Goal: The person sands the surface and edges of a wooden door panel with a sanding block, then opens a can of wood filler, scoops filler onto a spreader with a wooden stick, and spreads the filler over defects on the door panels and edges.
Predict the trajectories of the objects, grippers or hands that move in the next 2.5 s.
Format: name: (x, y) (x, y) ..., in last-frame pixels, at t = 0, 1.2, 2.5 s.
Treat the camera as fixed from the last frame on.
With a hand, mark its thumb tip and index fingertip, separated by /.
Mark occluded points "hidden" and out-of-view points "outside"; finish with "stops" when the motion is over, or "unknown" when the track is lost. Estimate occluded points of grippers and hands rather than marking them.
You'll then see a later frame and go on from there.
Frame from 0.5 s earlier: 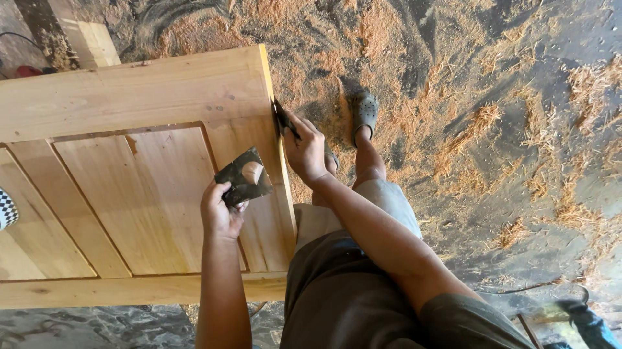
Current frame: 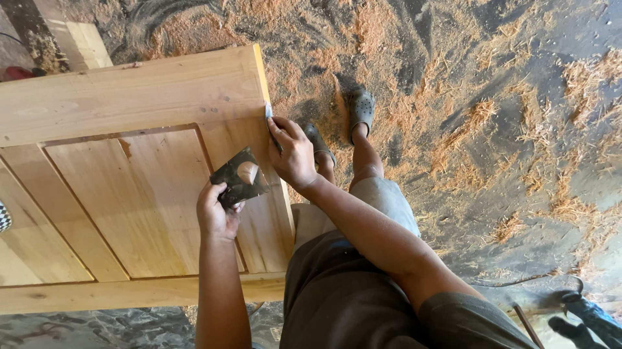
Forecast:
dark square scraper with a blob of filler: (239, 178) (237, 168) (228, 168)
plain black filler spreader: (272, 126) (282, 146) (295, 134)
left hand: (221, 184)/(230, 175) (221, 177)/(227, 170) (214, 179)/(215, 169)
right hand: (278, 138)/(274, 121) (289, 154)/(284, 137) (301, 130)/(301, 124)

